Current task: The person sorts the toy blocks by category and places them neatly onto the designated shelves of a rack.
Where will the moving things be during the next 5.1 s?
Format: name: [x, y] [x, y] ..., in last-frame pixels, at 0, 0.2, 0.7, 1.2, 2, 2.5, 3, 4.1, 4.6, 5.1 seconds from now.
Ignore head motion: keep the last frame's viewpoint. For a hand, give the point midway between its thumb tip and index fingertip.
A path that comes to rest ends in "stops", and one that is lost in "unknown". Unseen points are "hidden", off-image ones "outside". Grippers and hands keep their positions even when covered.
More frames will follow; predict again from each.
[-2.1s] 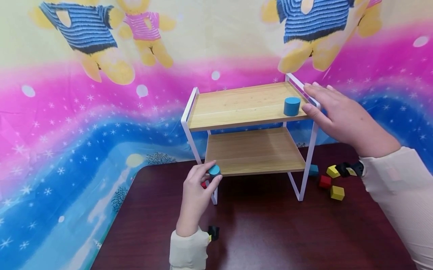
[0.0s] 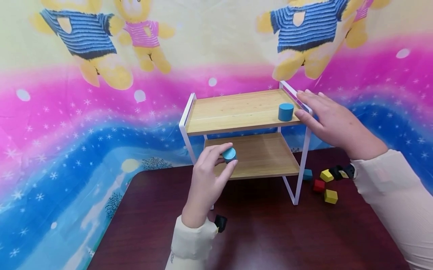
light blue cylinder block: [229, 155] [231, 151] [233, 140] [236, 133] [238, 119] [243, 115] [248, 113] [253, 115] stops
left hand: [237, 154] [239, 150] [242, 138] [245, 131] [246, 116] [250, 112] [256, 110] [261, 112] stops

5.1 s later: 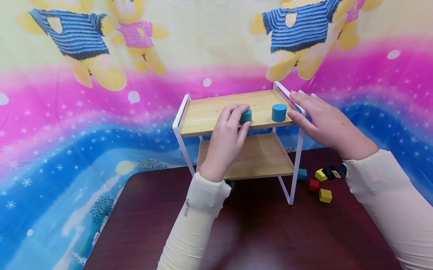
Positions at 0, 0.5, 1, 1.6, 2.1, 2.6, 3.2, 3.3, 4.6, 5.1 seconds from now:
left hand: [252, 113] [250, 112] [250, 115] [243, 122] [230, 132] [214, 145] [197, 153] [195, 154] [181, 167] [184, 176]

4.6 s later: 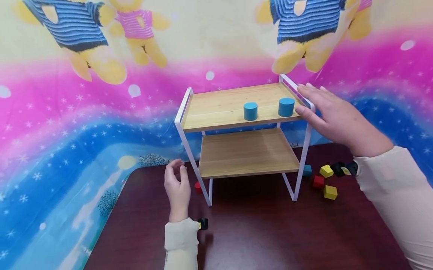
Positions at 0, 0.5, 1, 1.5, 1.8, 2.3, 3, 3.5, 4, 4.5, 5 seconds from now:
red cylinder block: [198, 186] [198, 186] [198, 186] [198, 186] [198, 185] [197, 186] [197, 187] [196, 186] [194, 183] [193, 180] [192, 178]
left hand: [183, 163] [187, 172] [188, 178] [194, 181] [196, 183] [201, 185] [203, 186] [201, 185] [199, 182] [198, 180] [197, 177]

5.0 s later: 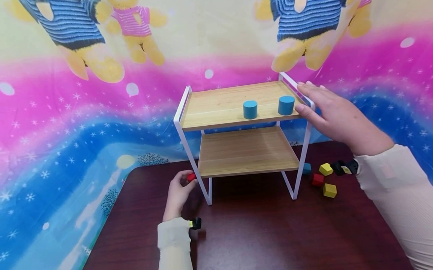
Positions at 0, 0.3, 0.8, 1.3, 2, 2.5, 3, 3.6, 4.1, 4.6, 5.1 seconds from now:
red cylinder block: [191, 178] [191, 177] [190, 176] [186, 174] [184, 173] [183, 172] [184, 171] [185, 170] [185, 170] [188, 169] [192, 169]
left hand: [196, 177] [196, 176] [196, 175] [192, 172] [190, 170] [190, 170] [191, 169] [192, 167] [192, 167] [195, 168] [200, 167]

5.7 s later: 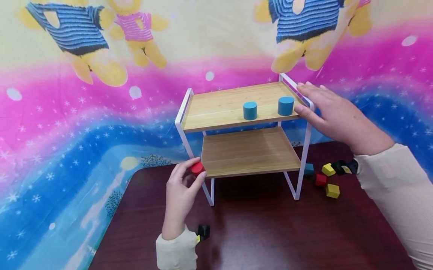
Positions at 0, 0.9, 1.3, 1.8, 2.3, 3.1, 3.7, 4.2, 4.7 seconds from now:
red cylinder block: [197, 169] [203, 166] [202, 156] [203, 140] [203, 126] [206, 117] stops
left hand: [205, 167] [211, 164] [212, 154] [213, 138] [213, 123] [215, 114] stops

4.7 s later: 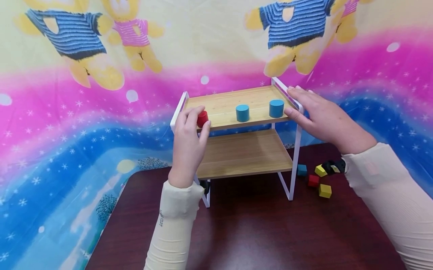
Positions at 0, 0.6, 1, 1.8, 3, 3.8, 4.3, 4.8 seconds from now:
left hand: [209, 114] [207, 118] [203, 122] [190, 130] [185, 128] unknown

